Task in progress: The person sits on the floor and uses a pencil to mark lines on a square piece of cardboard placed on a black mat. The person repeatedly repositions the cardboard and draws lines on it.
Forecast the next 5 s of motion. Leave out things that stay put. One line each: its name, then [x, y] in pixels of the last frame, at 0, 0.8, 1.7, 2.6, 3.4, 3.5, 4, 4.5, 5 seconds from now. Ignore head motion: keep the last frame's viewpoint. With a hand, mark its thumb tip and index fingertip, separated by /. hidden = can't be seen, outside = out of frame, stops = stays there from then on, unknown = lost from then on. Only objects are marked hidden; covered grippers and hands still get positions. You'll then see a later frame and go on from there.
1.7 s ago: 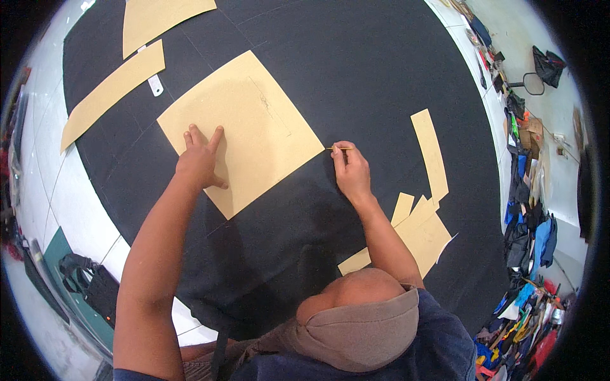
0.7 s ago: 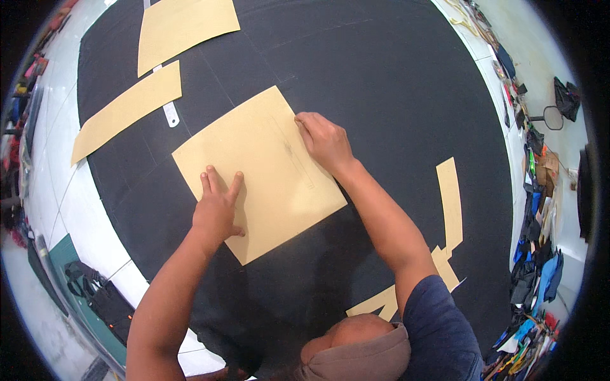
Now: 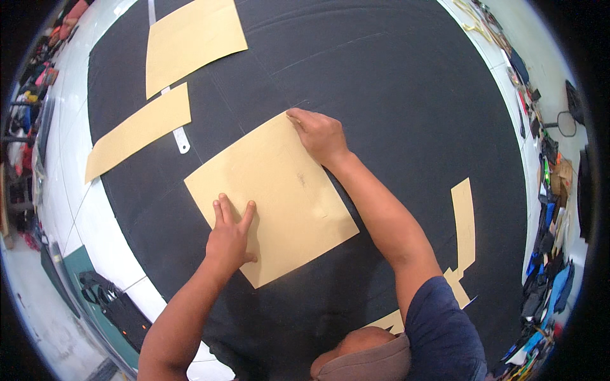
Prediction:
square tan cardboard pattern: [272, 197] [272, 197] [299, 177] [390, 140] [390, 140] [390, 140] [390, 140] [390, 140] [385, 140]
thin pale pencil: hidden [366, 245] hidden [422, 231] hidden hidden hidden hidden [403, 197]
left hand: [252, 264]/[250, 202] [246, 261]/[244, 201] [266, 280]/[251, 255] [317, 226]/[308, 198] [339, 208]/[314, 177] [333, 208]/[311, 176] [310, 212]/[305, 178] [323, 206]/[307, 173] [321, 187]/[300, 154]
right hand: [292, 121]/[291, 112] [363, 241]/[360, 233] [308, 260]/[310, 244] [410, 236]/[417, 229] [426, 319]/[428, 319] [411, 316]/[414, 315] [436, 259]/[448, 255] [466, 249]/[472, 246] [389, 205]/[397, 188]

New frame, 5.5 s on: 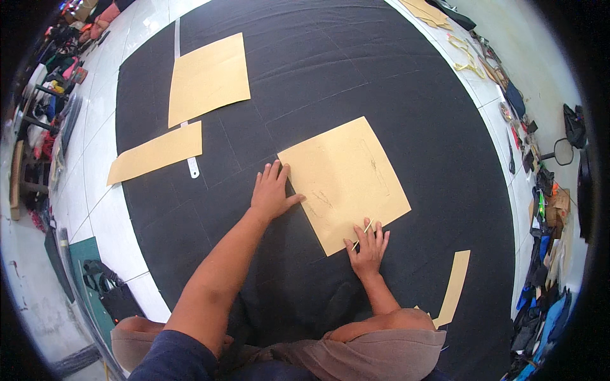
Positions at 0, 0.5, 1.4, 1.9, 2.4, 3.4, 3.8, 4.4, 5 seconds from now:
thin pale pencil: [362, 235] [362, 236] [442, 286] [441, 290] [393, 259] [338, 261] stops
left hand: [301, 199]/[284, 166] [298, 199]/[283, 166] [279, 191]/[271, 161] unknown
right hand: [347, 241]/[356, 227] [346, 242]/[357, 227] [441, 279]/[444, 282] [440, 286]/[442, 288] [384, 259]/[389, 254] [334, 268]/[331, 262] stops

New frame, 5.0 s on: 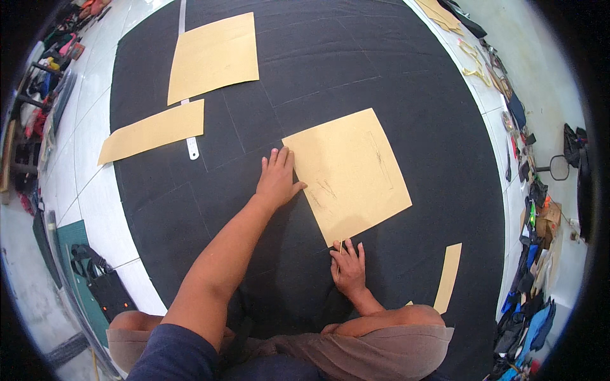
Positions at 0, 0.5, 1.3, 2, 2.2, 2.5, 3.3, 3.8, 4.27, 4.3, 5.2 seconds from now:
thin pale pencil: [341, 253] [339, 254] [336, 255] [333, 251] [334, 252] [334, 252] [361, 161] [314, 134] [313, 134] [313, 134] [349, 117]
left hand: [303, 186]/[289, 151] [302, 183]/[288, 149] [300, 184]/[287, 149] [298, 184]/[285, 148] [301, 192]/[286, 149] [301, 194]/[288, 148] [309, 196]/[306, 158] [320, 197]/[315, 153] [320, 197]/[317, 148] [320, 197]/[317, 148] [321, 196]/[327, 152]
right hand: [334, 261]/[333, 253] [334, 259]/[332, 253] [332, 261]/[329, 252] [328, 261]/[327, 252] [329, 261]/[327, 252] [329, 261]/[327, 253] [356, 161]/[351, 156] [305, 130]/[305, 131] [305, 131]/[305, 132] [304, 131]/[304, 132] [342, 117]/[343, 119]

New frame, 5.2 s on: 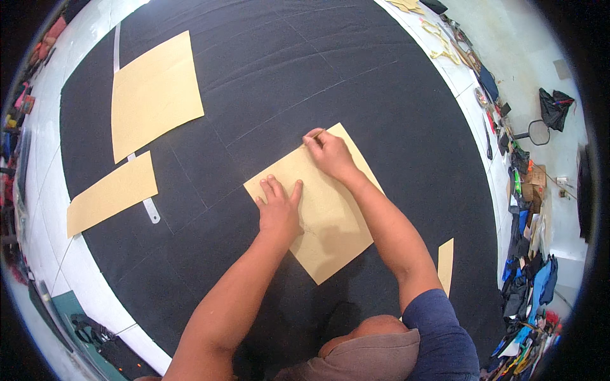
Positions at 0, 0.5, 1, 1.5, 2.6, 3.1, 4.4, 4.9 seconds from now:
thin pale pencil: [316, 136] [341, 122] [352, 118] [353, 127] [392, 202] [401, 224] [364, 234] [367, 233]
left hand: [300, 230]/[299, 181] [298, 233]/[297, 181] [299, 233]/[297, 182] [296, 234]/[295, 181] [290, 233]/[291, 178] [285, 231]/[288, 176] [289, 225]/[301, 180] [308, 273]/[322, 223]
right hand: [308, 138]/[310, 139] [337, 120]/[337, 123] [348, 115]/[347, 119] [348, 126]/[348, 124] [387, 198]/[385, 194] [398, 221]/[396, 218] [356, 238]/[360, 234] [358, 236]/[362, 232]

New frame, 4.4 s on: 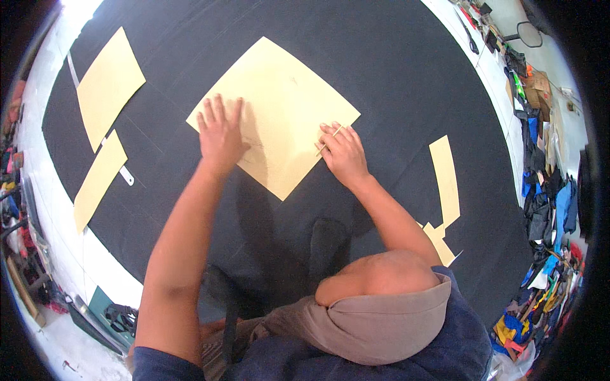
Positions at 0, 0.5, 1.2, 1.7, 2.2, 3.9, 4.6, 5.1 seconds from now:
square tan cardboard pattern: [273, 116] [273, 116] [273, 116] [273, 116] [273, 116] [276, 117] [365, 57] [348, 54]
thin pale pencil: [329, 140] [332, 139] [297, 193] [294, 195] [345, 136] [311, 173] [385, 102] [372, 105]
left hand: [247, 148]/[243, 101] [279, 194]/[278, 138] [279, 197]/[288, 138] [279, 194]/[288, 138] [276, 197]/[286, 139] [281, 195]/[274, 151] [262, 192]/[247, 170] [284, 205]/[268, 181]
right hand: [321, 146]/[325, 141] [323, 144]/[327, 139] [294, 198]/[293, 195] [292, 200]/[290, 197] [339, 140]/[341, 138] [303, 179]/[303, 165] [378, 104]/[379, 92] [366, 106]/[365, 95]

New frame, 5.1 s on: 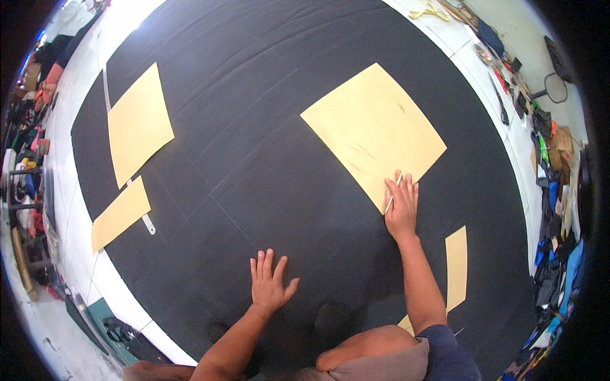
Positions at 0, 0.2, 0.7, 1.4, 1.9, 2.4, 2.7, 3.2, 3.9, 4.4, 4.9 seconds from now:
thin pale pencil: [394, 191] [385, 195] [379, 193] [472, 303] [458, 256] [412, 176] [399, 173] [401, 207] [400, 200] stops
left hand: [295, 280]/[283, 258] [288, 283]/[276, 260] [283, 256]/[269, 239] [334, 215]/[326, 166] [331, 208]/[316, 167] [327, 212]/[314, 168] [329, 206]/[316, 163] [335, 188]/[314, 157] [338, 163]/[311, 129] [335, 163]/[307, 128] [333, 161]/[306, 126]
right hand: [387, 193]/[388, 180] [382, 196]/[380, 184] [374, 194]/[373, 182] [465, 299]/[468, 294] [463, 244]/[456, 238] [404, 175]/[405, 167] [393, 172]/[394, 163] [389, 209]/[396, 198] [385, 204]/[394, 190] stops

